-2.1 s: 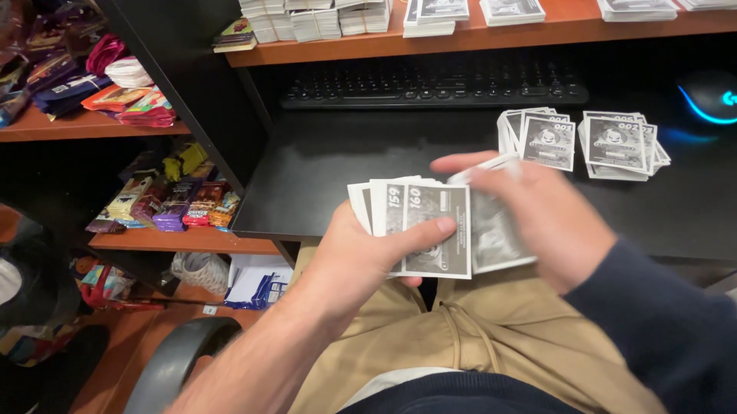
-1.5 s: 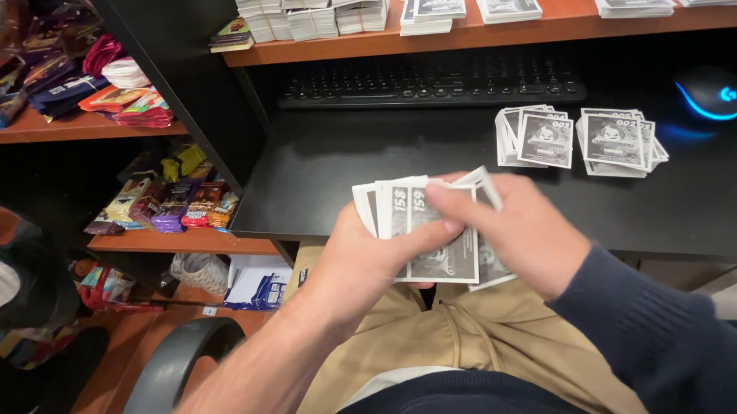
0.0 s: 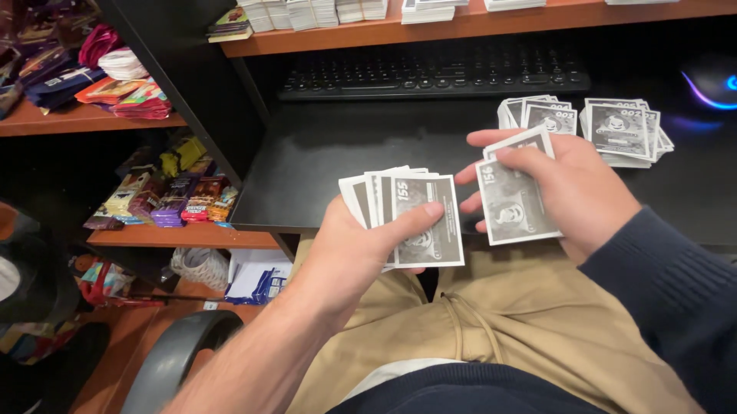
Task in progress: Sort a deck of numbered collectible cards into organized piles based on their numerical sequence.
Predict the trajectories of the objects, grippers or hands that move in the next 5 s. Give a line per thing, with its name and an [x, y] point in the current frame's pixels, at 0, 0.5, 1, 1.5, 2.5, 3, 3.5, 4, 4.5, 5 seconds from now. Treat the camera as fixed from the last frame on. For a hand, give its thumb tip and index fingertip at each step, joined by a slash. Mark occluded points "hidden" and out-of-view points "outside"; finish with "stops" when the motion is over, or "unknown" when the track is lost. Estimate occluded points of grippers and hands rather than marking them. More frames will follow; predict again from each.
stack of grey numbered cards: [407, 219] [407, 212] [407, 212] [404, 209] [400, 211] [396, 208] [403, 215] [415, 221] [409, 219] [409, 216]
stack of grey numbered cards: [521, 189] [519, 189] [505, 193] [505, 188] [484, 213] [482, 206] [485, 208] [494, 213] [498, 210] [500, 203]
left hand: [438, 208]/[437, 194] [438, 204]/[437, 194] [435, 205]/[440, 190] [439, 203]/[441, 190] [441, 206]/[444, 179] [440, 207]/[441, 188] [445, 214]/[444, 189] [452, 221]/[445, 197] [449, 221]/[444, 195] [445, 215]/[440, 199]
right hand: [492, 153]/[462, 147] [498, 154]/[462, 148] [480, 159]/[451, 153] [480, 155]/[450, 149] [431, 178]/[413, 178] [435, 178]/[416, 178] [436, 182]/[418, 175] [450, 172]/[424, 173] [453, 173]/[428, 169] [468, 167]/[436, 162]

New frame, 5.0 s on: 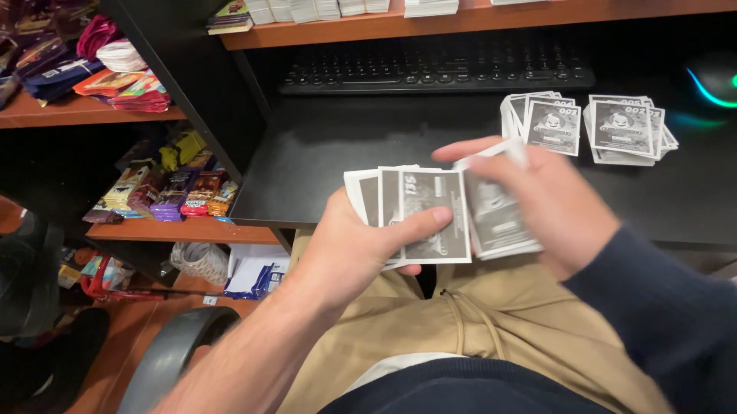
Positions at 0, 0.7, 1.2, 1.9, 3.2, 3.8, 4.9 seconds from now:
stack of grey numbered cards: [502, 202] [487, 213] [487, 216] [506, 202] [500, 210] [488, 217] [492, 213]
right hand: [470, 166]/[438, 161] [438, 179]/[421, 183] [433, 178]/[433, 209] [464, 173]/[440, 164] [461, 158]/[435, 172] [444, 178]/[427, 186] [454, 171]/[433, 177]

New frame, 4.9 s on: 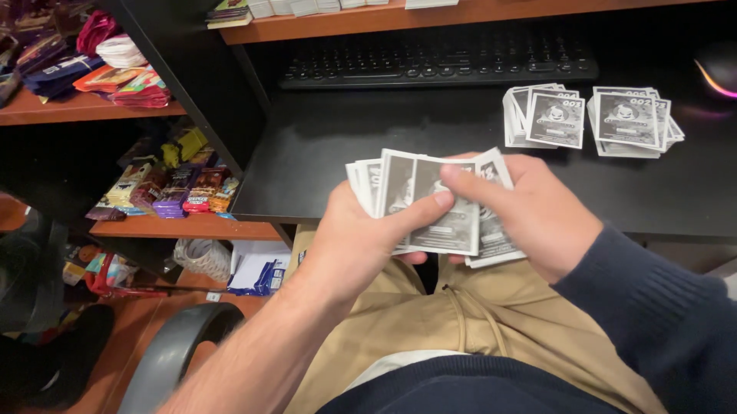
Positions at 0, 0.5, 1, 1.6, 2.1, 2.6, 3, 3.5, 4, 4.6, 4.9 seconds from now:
stack of grey numbered cards: [403, 204] [402, 204] [403, 203] [414, 208] [411, 211] [403, 206] [403, 210] [385, 208] [379, 219] [367, 225] [377, 233]
stack of grey numbered cards: [493, 208] [493, 201] [495, 201] [520, 184] [526, 182] [521, 179] [505, 184] [493, 186] [445, 185] [425, 201] [419, 198]
left hand: [442, 196]/[440, 186] [444, 194]/[446, 184] [443, 190]/[447, 185] [440, 196]/[454, 186] [445, 203]/[459, 186] [436, 197]/[441, 186] [432, 197]/[437, 190] [423, 193]/[425, 188] [426, 187]/[433, 188] [414, 202]/[424, 199] [395, 172]/[434, 193]
right hand: [454, 165]/[434, 172] [449, 169]/[432, 165] [450, 168]/[430, 175] [488, 161]/[458, 150] [500, 151]/[464, 142] [491, 149]/[459, 142] [470, 159]/[445, 149] [456, 159]/[431, 151] [425, 147]/[399, 139] [409, 258]/[432, 207] [394, 253]/[429, 206]

